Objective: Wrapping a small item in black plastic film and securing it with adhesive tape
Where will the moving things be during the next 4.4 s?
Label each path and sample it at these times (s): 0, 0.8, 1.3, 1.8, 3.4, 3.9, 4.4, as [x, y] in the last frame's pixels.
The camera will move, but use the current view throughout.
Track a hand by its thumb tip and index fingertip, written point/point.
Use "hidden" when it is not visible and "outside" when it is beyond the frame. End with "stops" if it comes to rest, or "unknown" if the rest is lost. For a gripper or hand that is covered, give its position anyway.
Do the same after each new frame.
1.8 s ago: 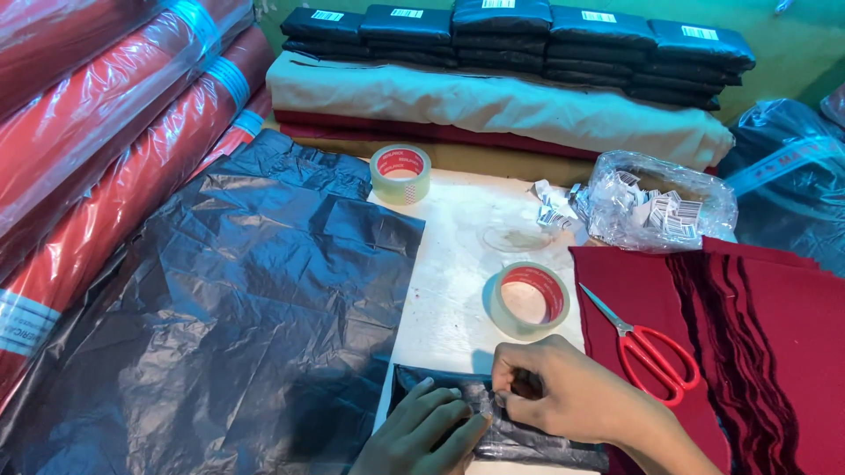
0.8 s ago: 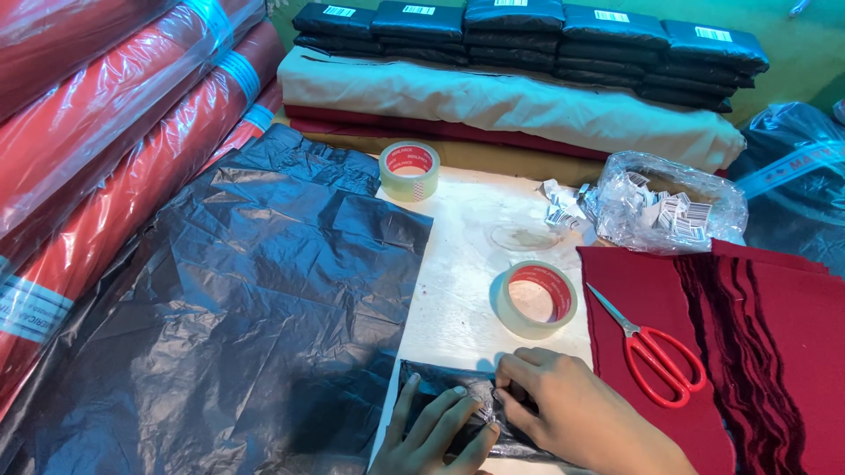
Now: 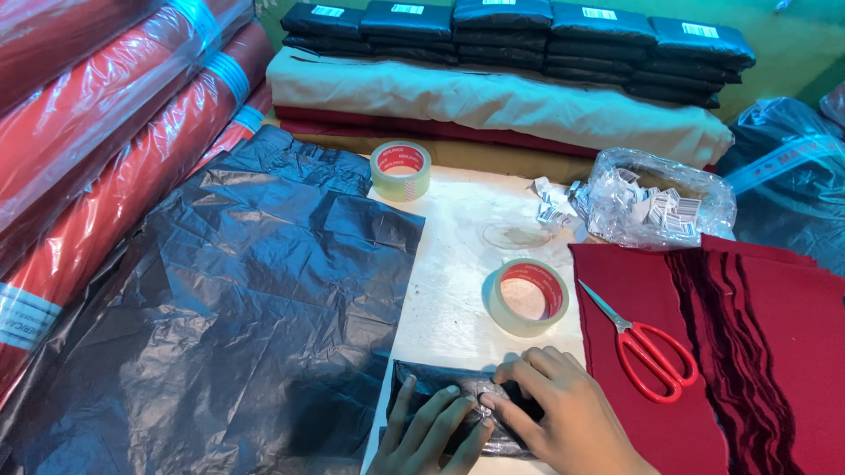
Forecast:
black plastic-wrapped package: [491, 409] [490, 413] [492, 411] [494, 413] [507, 414] [498, 375] [472, 353]
left hand: [488, 448]/[489, 423] [485, 459]/[456, 377] [502, 469]/[457, 373] [498, 458]/[436, 367] [562, 398]/[554, 397] [475, 332]/[484, 316] [456, 318]/[446, 302]
right hand: [488, 400]/[499, 384] [517, 452]/[547, 379] [514, 458]/[572, 377] [515, 457]/[570, 374] unknown

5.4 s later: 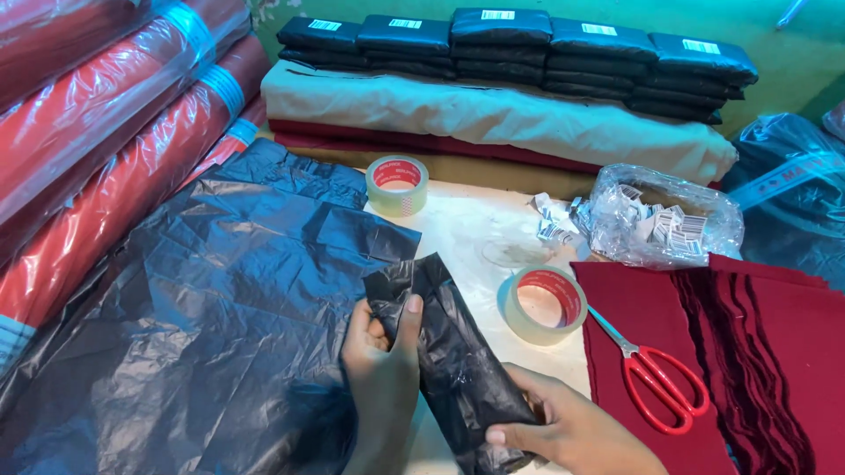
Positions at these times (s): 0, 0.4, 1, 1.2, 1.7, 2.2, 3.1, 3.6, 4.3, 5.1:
black plastic-wrapped package: [454, 367] [453, 375] [492, 405] [494, 412] [495, 417] [494, 420] [494, 421] [491, 422] [489, 423] [496, 427]
left hand: [414, 301]/[407, 295] [424, 303]/[405, 278] [495, 355]/[489, 358] [499, 364]/[500, 355] [499, 366]/[494, 370] [501, 369]/[498, 367] [499, 368]/[496, 371] [494, 364]/[489, 365] [493, 365]/[470, 384] [480, 353]/[491, 367]
right hand: [481, 419]/[464, 372] [480, 428]/[466, 382] [528, 352]/[521, 356] [528, 354]/[522, 358] [520, 357]/[527, 364] [536, 349]/[534, 362] [520, 361]/[518, 353] [517, 362]/[517, 347] [515, 372]/[510, 360] [521, 361]/[521, 351]

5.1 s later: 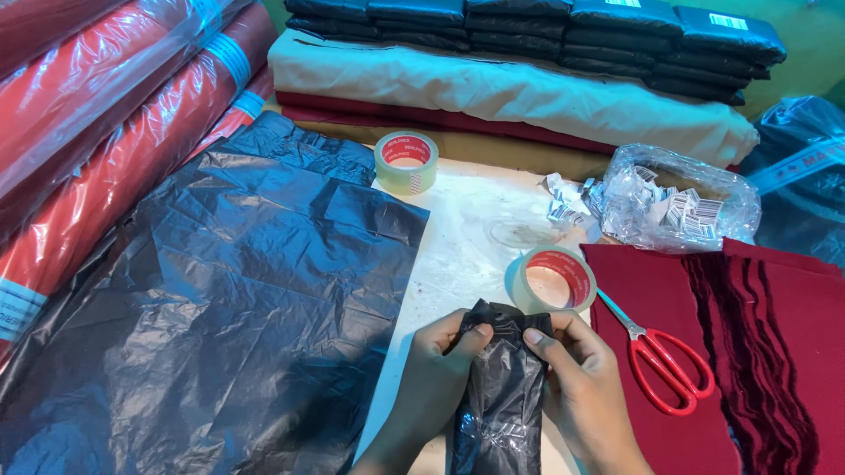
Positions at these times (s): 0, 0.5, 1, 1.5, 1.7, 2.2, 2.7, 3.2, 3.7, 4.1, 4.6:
left hand: [489, 326]/[499, 340] [496, 336]/[510, 320] [491, 337]/[488, 312] [488, 338]/[475, 334] [486, 339]/[480, 334] [485, 336]/[479, 322] [480, 339]/[489, 334] [485, 334]/[492, 326] [479, 338]/[493, 330] [479, 340]/[493, 333] [479, 342]/[483, 332]
right hand: [529, 336]/[529, 326] [534, 340]/[532, 329] [547, 333]/[551, 315] [537, 331]/[546, 328] [533, 336]/[534, 325] [536, 339]/[530, 341] [520, 343]/[525, 319] [523, 341]/[517, 328] [527, 342]/[510, 332] [519, 347]/[512, 334] [529, 346]/[507, 338]

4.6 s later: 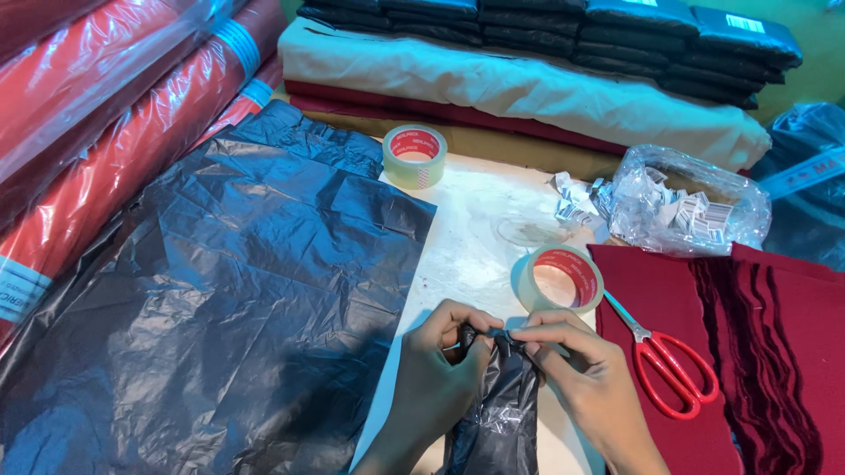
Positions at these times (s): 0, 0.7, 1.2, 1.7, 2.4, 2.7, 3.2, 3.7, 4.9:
black plastic-wrapped package: [500, 406] [500, 404] [504, 391] [507, 397] [511, 393] [512, 398] [513, 410] [518, 413] [511, 410]
clear tape roll with red core: [561, 281] [561, 281] [561, 281] [561, 281] [561, 281] [561, 281] [558, 282] [543, 274] [517, 296]
left hand: [482, 339]/[485, 328] [493, 339]/[500, 338] [501, 332]/[502, 322] [510, 338]/[504, 323] [508, 330]/[507, 325] [508, 335]/[508, 331] [497, 340]/[495, 326] [497, 344]/[492, 333] [519, 254]/[508, 243]
right hand: [531, 343]/[509, 335] [527, 347]/[512, 332] [536, 339]/[518, 337] [527, 331]/[517, 329] [535, 331]/[524, 332] [527, 340]/[516, 345] [585, 317]/[586, 282] [539, 324]/[532, 308] [519, 339]/[507, 331]

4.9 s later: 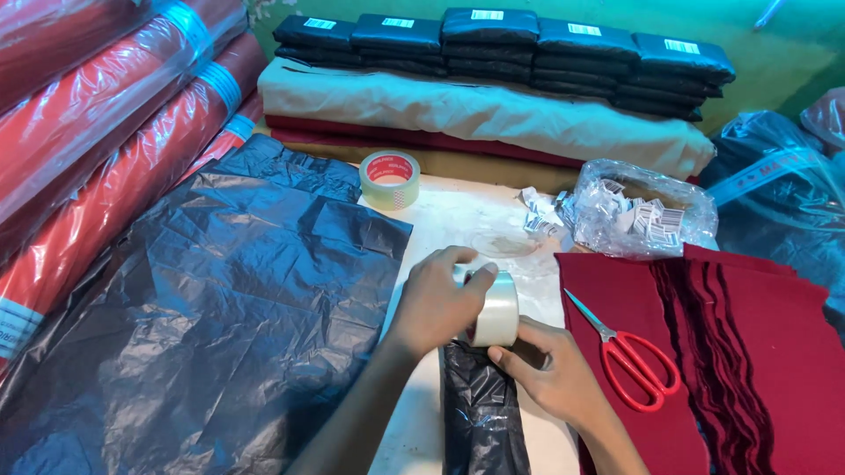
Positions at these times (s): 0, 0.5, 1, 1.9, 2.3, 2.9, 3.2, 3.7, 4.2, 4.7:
clear tape roll with red core: [490, 307] [496, 305] [499, 295] [493, 304] [492, 311] [491, 309] [489, 307] [491, 299] stops
red-handled scissors: [625, 352] [625, 352] [625, 352] [611, 323] [573, 292] [585, 285] [587, 285] [590, 291] [602, 296] [599, 314]
left hand: [486, 267]/[479, 258] [492, 270]/[497, 269] [507, 264]/[510, 255] [496, 260]/[506, 264] [501, 260]/[510, 264] [500, 257]/[509, 263] [497, 254]/[507, 261] [497, 246]/[505, 253] [482, 247]/[490, 227] [461, 285]/[478, 251]
right hand: [491, 347]/[481, 340] [493, 344]/[486, 338] [512, 335]/[504, 313] [588, 356]/[597, 271] [559, 336]/[549, 248] [576, 321]/[572, 256] [575, 321]/[576, 255] [586, 324]/[579, 262] [593, 311]/[604, 276] [516, 328]/[527, 295]

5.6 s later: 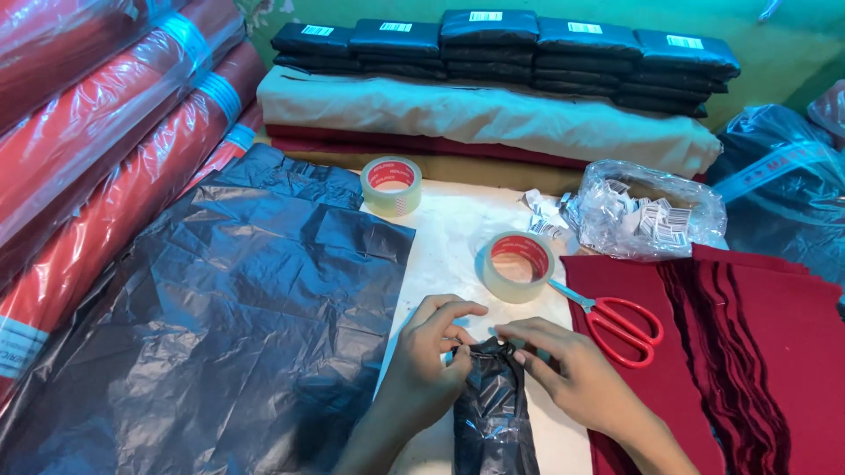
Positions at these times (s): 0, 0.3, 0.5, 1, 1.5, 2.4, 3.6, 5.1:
black plastic-wrapped package: [492, 416] [492, 420] [493, 419] [491, 426] [502, 432] [498, 427] [497, 425] [493, 434]
left hand: [460, 348]/[487, 312] [464, 348]/[492, 328] [475, 363]/[500, 334] [471, 359]/[496, 345] [489, 398]/[507, 354] [488, 402]/[504, 360] [469, 399]/[488, 384] [481, 393]/[490, 379]
right hand: [514, 353]/[493, 327] [508, 358]/[497, 350] [509, 361]/[506, 359] [522, 387]/[509, 372] [533, 379]/[515, 368] [534, 339]/[529, 351] [502, 360]/[502, 371] [500, 371]/[490, 362]

